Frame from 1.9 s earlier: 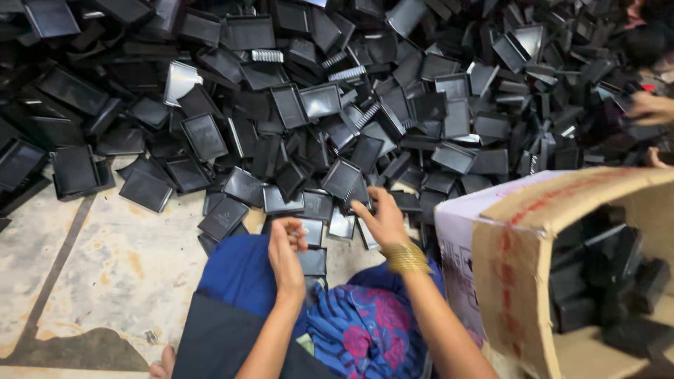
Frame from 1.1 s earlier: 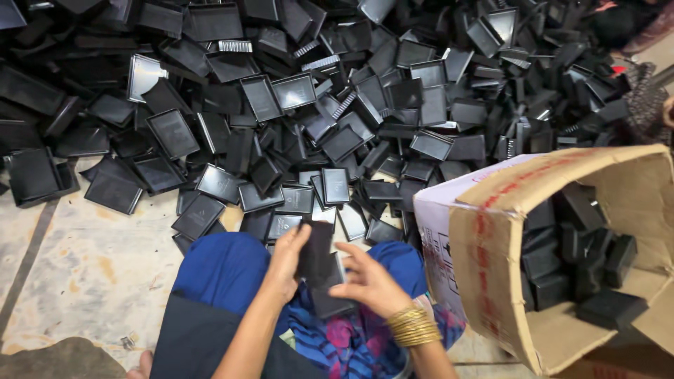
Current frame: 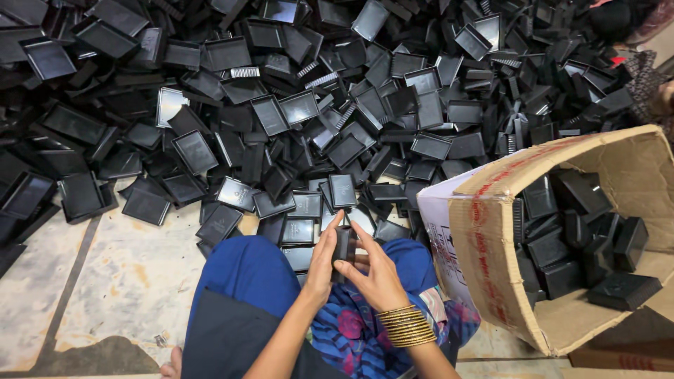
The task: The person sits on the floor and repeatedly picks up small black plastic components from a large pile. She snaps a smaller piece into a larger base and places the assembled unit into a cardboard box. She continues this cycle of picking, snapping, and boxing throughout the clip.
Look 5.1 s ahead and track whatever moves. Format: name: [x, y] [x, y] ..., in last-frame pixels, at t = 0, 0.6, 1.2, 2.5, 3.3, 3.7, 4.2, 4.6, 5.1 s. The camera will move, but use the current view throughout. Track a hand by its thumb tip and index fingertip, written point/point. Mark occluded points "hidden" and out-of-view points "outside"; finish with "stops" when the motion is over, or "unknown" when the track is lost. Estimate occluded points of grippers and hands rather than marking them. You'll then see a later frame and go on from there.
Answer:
black plastic case base: [340, 247] [332, 275] [538, 238] hidden hidden hidden hidden hidden hidden
black plastic case insert: [349, 248] [335, 273] [542, 236] hidden hidden hidden hidden hidden hidden
black plastic case base: hidden hidden hidden [295, 229] [310, 230] [314, 263] [495, 223] hidden hidden
black plastic case insert: hidden hidden hidden [339, 190] [317, 228] [317, 259] [499, 221] hidden hidden
left hand: [331, 230]/[342, 213] [300, 226]/[315, 251] [280, 227]/[315, 232] [279, 222]/[301, 216] [293, 224]/[317, 219] [277, 223]/[296, 243] [270, 228]/[304, 226] [278, 227]/[300, 231] [288, 233]/[300, 240]
right hand: [338, 266]/[355, 222] [330, 292]/[335, 263] [463, 252]/[445, 225] [329, 202]/[347, 188] [309, 250]/[319, 202] [316, 278]/[318, 250] [443, 251]/[436, 229] [374, 173]/[395, 154] [380, 137]/[389, 125]

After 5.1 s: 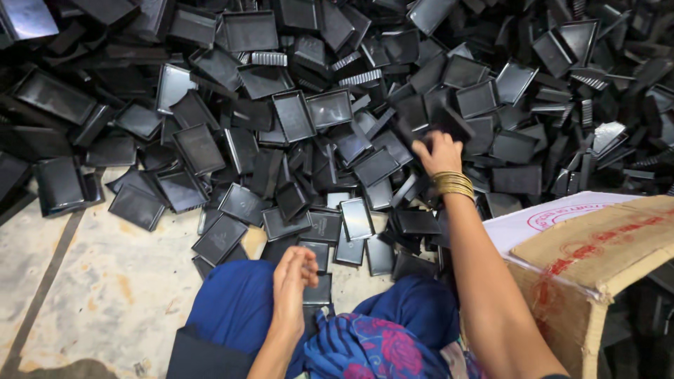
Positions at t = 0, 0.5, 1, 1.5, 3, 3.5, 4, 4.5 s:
black plastic case base: [430, 137] [343, 253] [302, 264] hidden [349, 292] [347, 293] [352, 305] [358, 317]
black plastic case insert: hidden hidden [364, 225] hidden [358, 293] [355, 293] [358, 308] [360, 323]
left hand: [301, 253]/[312, 262] [303, 246]/[320, 234] [286, 237]/[304, 244] unknown
right hand: [415, 145]/[428, 133] [353, 244]/[358, 235] [368, 242]/[374, 241] [419, 298]/[422, 275] [343, 329]/[369, 283] [340, 333]/[365, 285] [347, 336]/[384, 294] [358, 369]/[394, 323]

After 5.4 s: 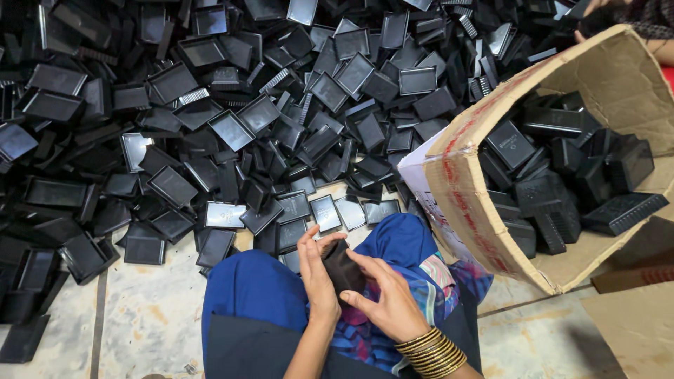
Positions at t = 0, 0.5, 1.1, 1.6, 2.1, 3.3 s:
taped cardboard box with white base: [542, 163] [542, 163] [542, 163] [542, 163] [542, 163] outside
black plastic case base: [341, 267] [342, 268] [342, 269] [349, 270] [421, 217] hidden
black plastic case insert: [347, 267] [347, 268] [346, 268] [352, 267] [424, 215] hidden
left hand: [306, 242]/[319, 227] [311, 244]/[319, 227] [311, 246]/[314, 227] [339, 248]/[335, 256] [318, 240]/[328, 233] [512, 266]/[509, 240]
right hand: [343, 298]/[350, 251] [344, 297]/[349, 248] [342, 302]/[345, 253] [356, 295]/[366, 246] [434, 248]/[466, 219] [631, 370]/outside

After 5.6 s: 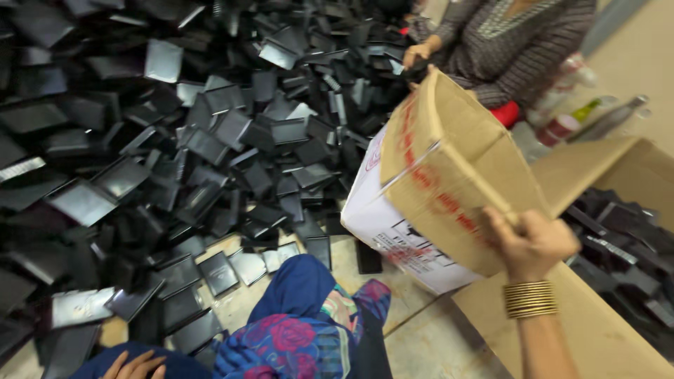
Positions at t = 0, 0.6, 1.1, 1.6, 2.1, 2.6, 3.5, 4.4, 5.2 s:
taped cardboard box with white base: [442, 184] [405, 153] [409, 158] stops
black plastic case base: hidden [420, 245] [392, 266] [373, 281] outside [212, 335] [243, 283] [239, 317] [248, 337]
black plastic case insert: [369, 256] [369, 256] [369, 256] [369, 256] [339, 261] [350, 254] [325, 273] [240, 310] [238, 335]
left hand: [167, 363]/[155, 349] [166, 378]/[159, 364] [169, 367]/[166, 355] [204, 350]/[202, 334] [219, 323]/[259, 301] [239, 330]/[242, 311] [253, 300]/[235, 279] [215, 314]/[241, 285] [194, 317]/[222, 322]
right hand: [487, 215]/[521, 239] [445, 219]/[452, 207] [412, 254]/[424, 228] [368, 282]/[383, 272] [342, 273]/[341, 264] [379, 256]/[374, 253] [325, 285]/[333, 257] [249, 338]/[255, 281] [255, 355]/[250, 325]

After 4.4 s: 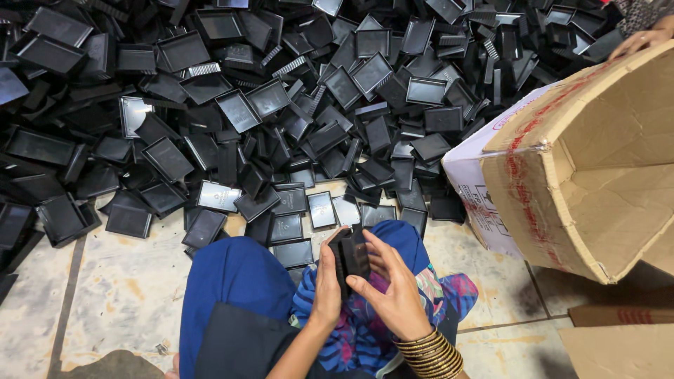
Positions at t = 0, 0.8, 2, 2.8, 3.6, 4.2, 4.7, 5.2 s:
black plastic case base: [339, 258] [345, 279] hidden hidden hidden hidden hidden hidden
black plastic case insert: [357, 256] [348, 276] hidden hidden hidden hidden hidden hidden
black plastic case base: hidden hidden hidden hidden [326, 153] [322, 218] [301, 229] hidden
left hand: [322, 248]/[346, 230] [307, 243]/[324, 256] [148, 322]/[160, 314] [52, 356]/[105, 319] [220, 238]/[209, 234] [266, 146]/[270, 146] [185, 150]/[192, 146] [132, 173]/[140, 166]
right hand: [348, 282]/[365, 233] [348, 298]/[351, 270] [339, 262]/[344, 255] [349, 258]/[350, 247] [327, 163]/[326, 153] [315, 192]/[319, 186] [291, 206]/[291, 210] [257, 118]/[257, 101]

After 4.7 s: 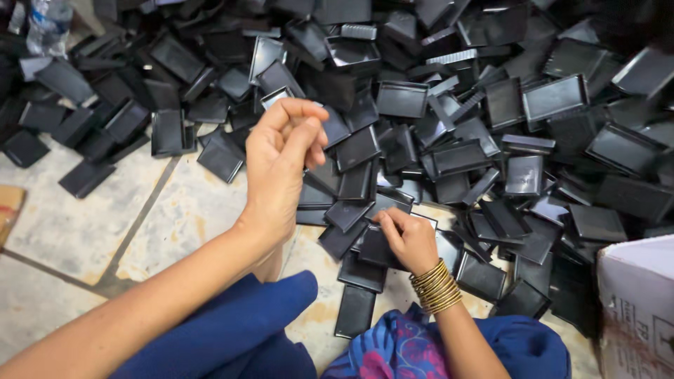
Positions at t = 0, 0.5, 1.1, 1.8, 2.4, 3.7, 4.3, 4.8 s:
black plastic case base: hidden hidden [365, 183] [388, 216] [390, 214] [397, 207] outside hidden
black plastic case insert: hidden hidden [424, 204] [398, 218] [396, 215] [401, 209] outside hidden
left hand: [312, 121]/[321, 118] [247, 125]/[258, 120] [373, 181]/[370, 164] [418, 188]/[409, 174] [421, 188]/[422, 171] [421, 198]/[400, 185] [402, 224]/[395, 212] [378, 230]/[379, 218]
right hand: [381, 217]/[378, 220] [386, 103]/[395, 84] [433, 202]/[438, 214] [421, 202]/[402, 191] [401, 208]/[414, 188] [396, 224]/[402, 202] [457, 279]/[450, 271] [603, 190]/outside

